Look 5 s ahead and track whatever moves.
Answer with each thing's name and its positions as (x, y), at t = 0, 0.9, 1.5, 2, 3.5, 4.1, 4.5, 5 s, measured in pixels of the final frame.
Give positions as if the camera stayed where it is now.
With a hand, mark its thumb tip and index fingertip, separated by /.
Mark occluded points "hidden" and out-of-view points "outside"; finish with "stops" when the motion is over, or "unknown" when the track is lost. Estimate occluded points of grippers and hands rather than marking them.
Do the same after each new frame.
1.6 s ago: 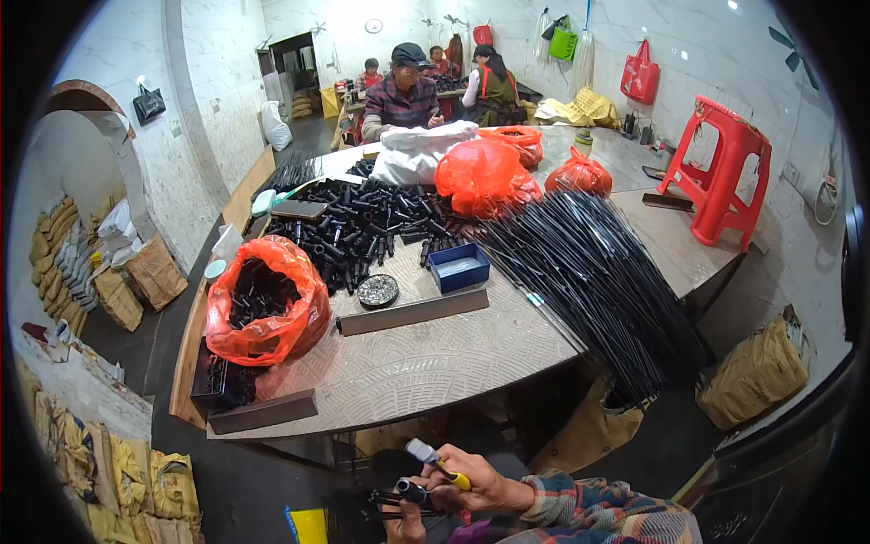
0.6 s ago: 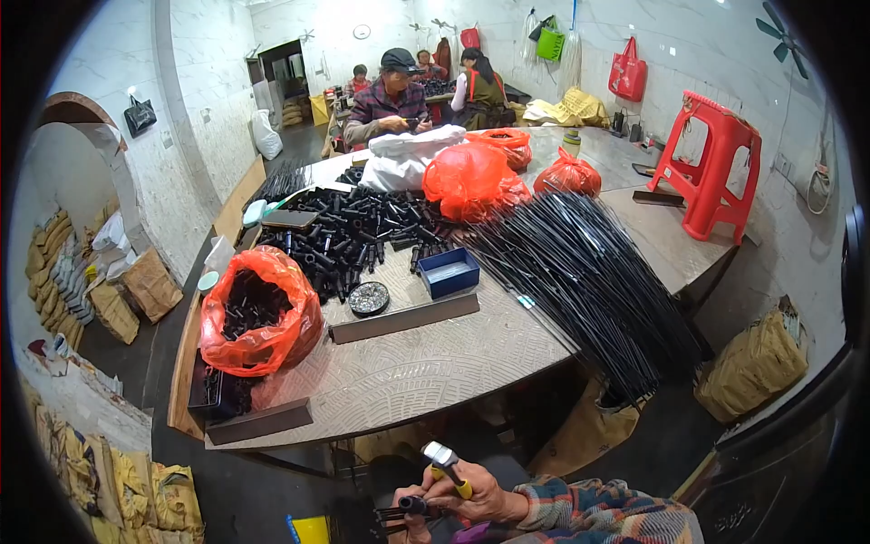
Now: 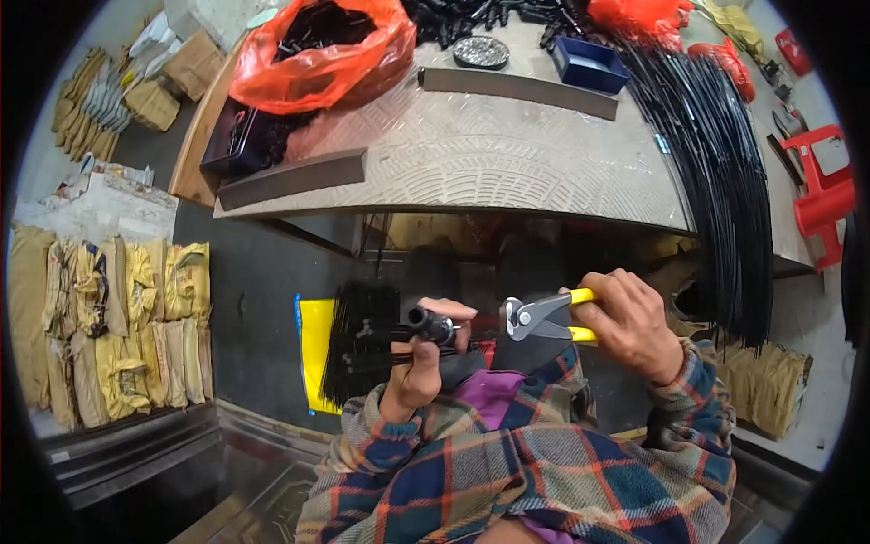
yellow-handled end-cutting pliers: (549, 317) (508, 320) (530, 331) (516, 327) (547, 164) (547, 164) (533, 229) (467, 345)
bundle of black umbrella ribs with runner: (424, 330) (426, 336) (432, 336) (425, 333) (392, 355) (343, 362) (374, 363) (393, 371)
left hand: (425, 346)/(466, 315) (439, 352)/(465, 302) (427, 357)/(470, 325) (423, 352)/(468, 316) (258, 336)/(278, 321) (302, 405)/(368, 334) (398, 412)/(412, 336) (441, 420)/(427, 340)
right hand: (579, 317)/(576, 307) (554, 326)/(547, 306) (593, 355)/(562, 344) (579, 350)/(544, 338) (619, 421)/(645, 299) (576, 187)/(594, 170) (540, 285)/(538, 267) (517, 332)/(492, 305)

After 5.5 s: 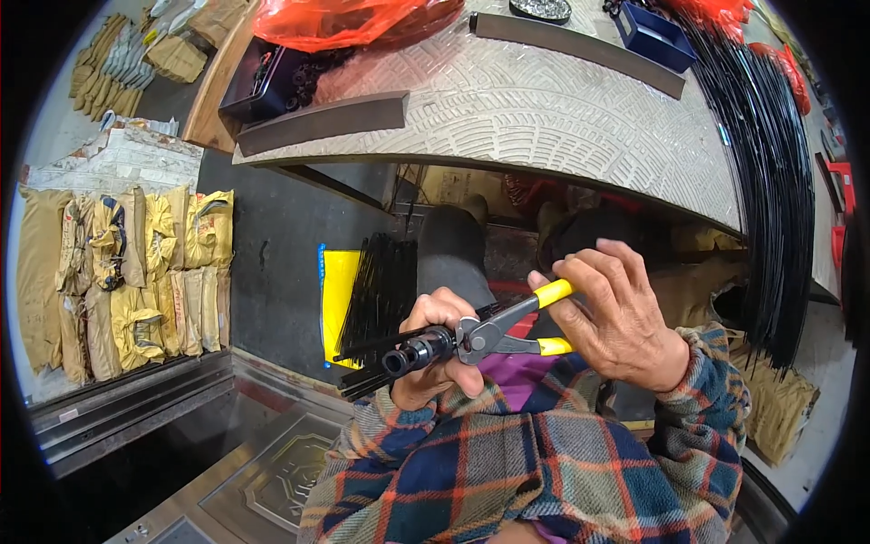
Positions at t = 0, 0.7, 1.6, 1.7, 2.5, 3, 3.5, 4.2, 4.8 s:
yellow-handled end-cutting pliers: (519, 324) (517, 329) (511, 332) (510, 334) (497, 322) (506, 328) (592, 188) (645, 130) (645, 130)
bundle of black umbrella ribs with runner: (421, 351) (418, 363) (414, 366) (414, 367) (363, 315) (391, 330) (420, 300) (591, 291) (546, 306)
left hand: (478, 402)/(459, 326) (468, 385)/(450, 339) (471, 390)/(458, 330) (431, 403)/(452, 321) (326, 357)/(424, 298) (384, 369)/(445, 307) (417, 327)/(429, 263) (343, 232)/(383, 225) (545, 315)/(547, 276)
right hand: (564, 310)/(542, 280) (556, 321)/(560, 306) (551, 320)/(545, 300) (556, 325)/(550, 304) (560, 351)/(531, 325) (582, 352)/(548, 322) (604, 232)/(612, 196) (692, 358)/(676, 241) (521, 334)/(506, 307)

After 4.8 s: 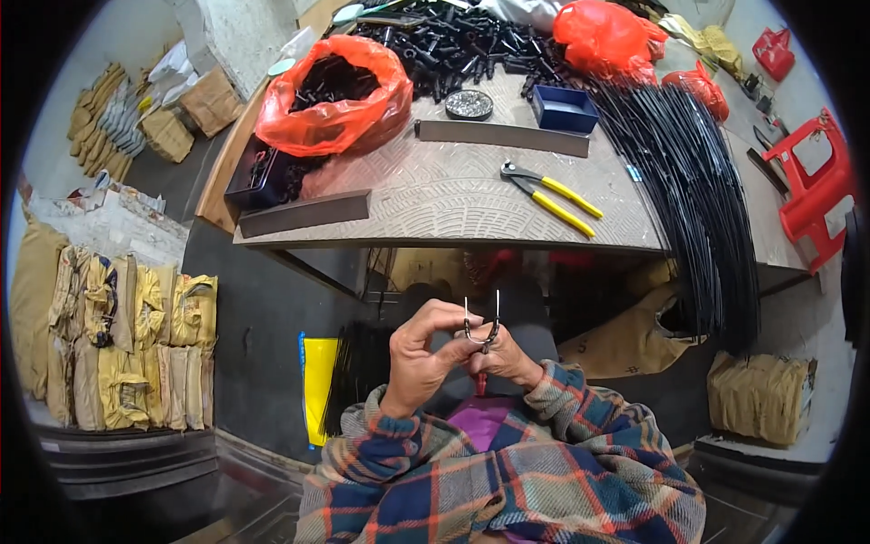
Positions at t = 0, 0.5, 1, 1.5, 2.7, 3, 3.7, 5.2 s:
bundle of black umbrella ribs with runner: (481, 344) (497, 322) (511, 299) (458, 342) (385, 327) (389, 329) (408, 342) (550, 236)
small black plastic notched hub: hidden hidden hidden hidden hidden (332, 176) (337, 188) (557, 211)
left hand: (477, 346)/(472, 315) (487, 339)/(484, 324) (522, 316)/(502, 292) (451, 356)/(458, 326) (382, 341)/(393, 313) (385, 343)/(397, 318) (405, 354)/(415, 327) (560, 241)/(556, 229)
right hand: (467, 371)/(456, 356) (500, 319)/(481, 286) (503, 311)/(517, 294) (342, 222)/(315, 211) (319, 166)/(303, 164) (345, 158)/(337, 154) (344, 189)/(339, 183) (566, 210)/(563, 202)

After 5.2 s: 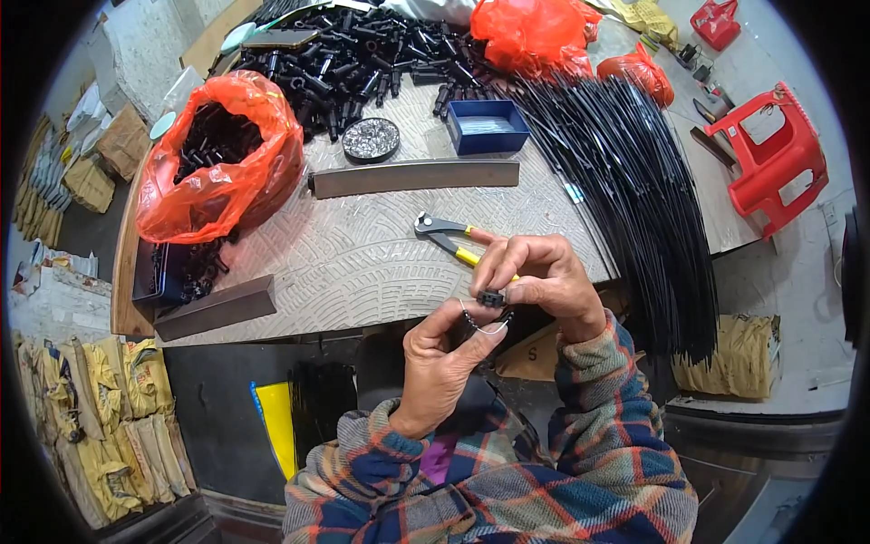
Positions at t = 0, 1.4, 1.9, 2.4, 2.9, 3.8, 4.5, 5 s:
bundle of black umbrella ribs with runner: (487, 324) (438, 333) (378, 399) (367, 461) (348, 445) (359, 423) (365, 457) (377, 445)
small black plastic notched hub: (492, 298) (441, 316) (371, 386) (361, 457) (346, 437) (355, 412) (363, 455) (376, 443)
left hand: (498, 329)/(493, 313) (446, 343)/(433, 311) (372, 409)/(355, 379) (357, 472)/(362, 441) (346, 447)/(339, 432) (365, 415)/(349, 389) (395, 462)/(371, 435) (416, 469)/(401, 432)
right hand: (504, 299)/(499, 285) (451, 335)/(457, 282) (385, 411)/(391, 393) (388, 466)/(388, 442) (368, 450)/(360, 417) (369, 420)/(357, 395) (386, 440)/(376, 431) (401, 435)/(388, 427)

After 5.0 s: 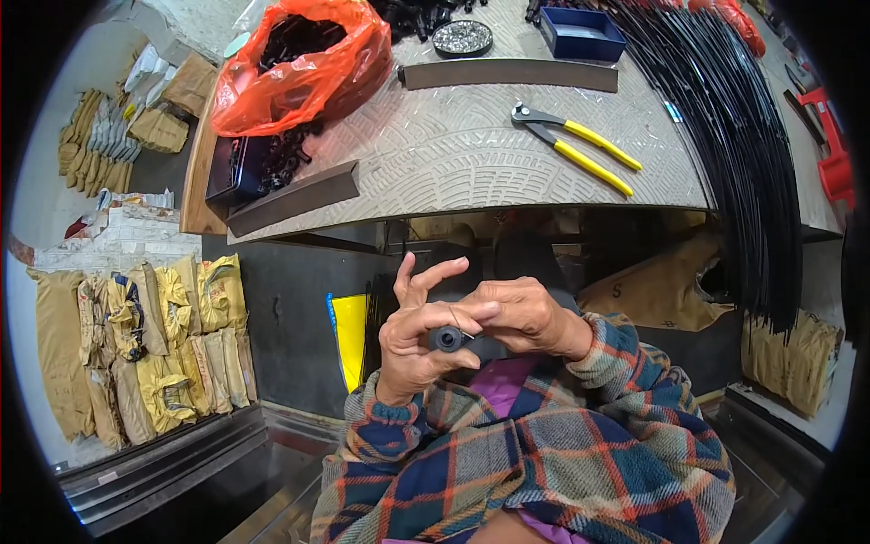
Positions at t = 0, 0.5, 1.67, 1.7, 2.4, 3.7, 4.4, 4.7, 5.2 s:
yellow-handled end-cutting pliers: (574, 143) (552, 122) (527, 274) (528, 274) (531, 334) (547, 317) (549, 342) (509, 363) (575, 83)
bundle of black umbrella ribs with runner: (447, 341) (437, 315) hidden hidden hidden hidden hidden hidden hidden
small black plastic notched hub: (447, 337) (429, 308) (442, 320) (445, 319) (457, 352) (475, 338) (464, 331) (450, 317) (451, 320)
left hand: (486, 373)/(477, 327) (397, 322)/(468, 282) (433, 339)/(465, 306) (432, 341)/(473, 308) (471, 404)/(494, 301) (506, 388)/(512, 307) (442, 354)/(499, 306) (411, 326)/(493, 309) (432, 338)/(483, 298)
right hand: (476, 337)/(463, 323) (573, 142)/(595, 138) (527, 264)/(507, 249) (532, 245)/(509, 229) (570, 372)/(564, 323) (593, 307)/(572, 274) (582, 384)/(576, 364) (540, 388)/(541, 404) (545, 122)/(547, 131)

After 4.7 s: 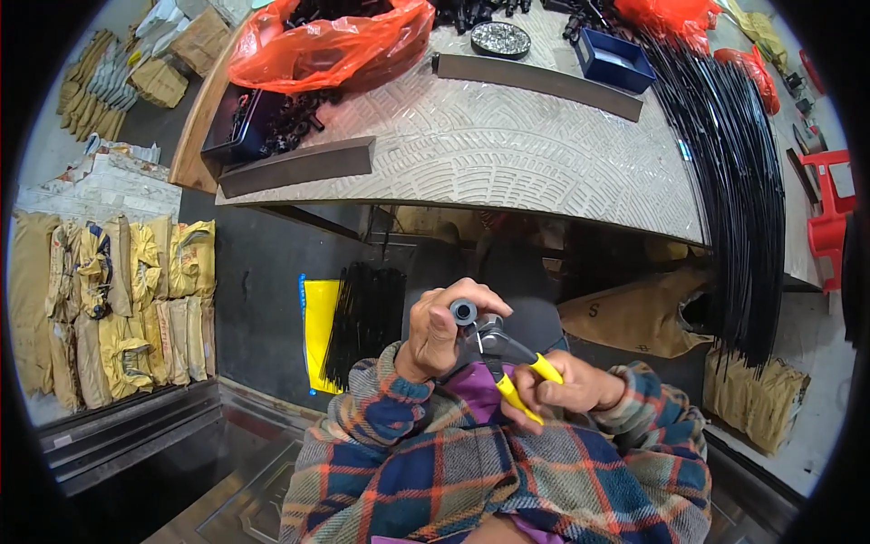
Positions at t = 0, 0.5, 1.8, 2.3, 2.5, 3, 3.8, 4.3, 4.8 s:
yellow-handled end-cutting pliers: (511, 364) (611, 107) (564, 216) (575, 248) (586, 266) (573, 284) (519, 283) (504, 318) (518, 313)
small black plastic notched hub: (464, 311) (460, 315) (467, 293) (476, 323) (470, 323) (470, 324) (424, 315) (422, 327) (430, 331)
left hand: (430, 315)/(501, 309) (443, 330)/(490, 297) (445, 301)/(493, 282) (460, 339)/(498, 306) (453, 339)/(495, 303) (447, 336)/(498, 306) (399, 335)/(456, 307) (395, 343)/(454, 314) (422, 357)/(462, 290)
right hand: (542, 392)/(535, 409) (576, 136)/(574, 144) (498, 292)/(498, 289) (496, 320)/(501, 309) (507, 307)/(512, 295) (487, 338)/(495, 312) (444, 322)/(458, 301) (545, 308)/(523, 272) (574, 310)/(565, 280)

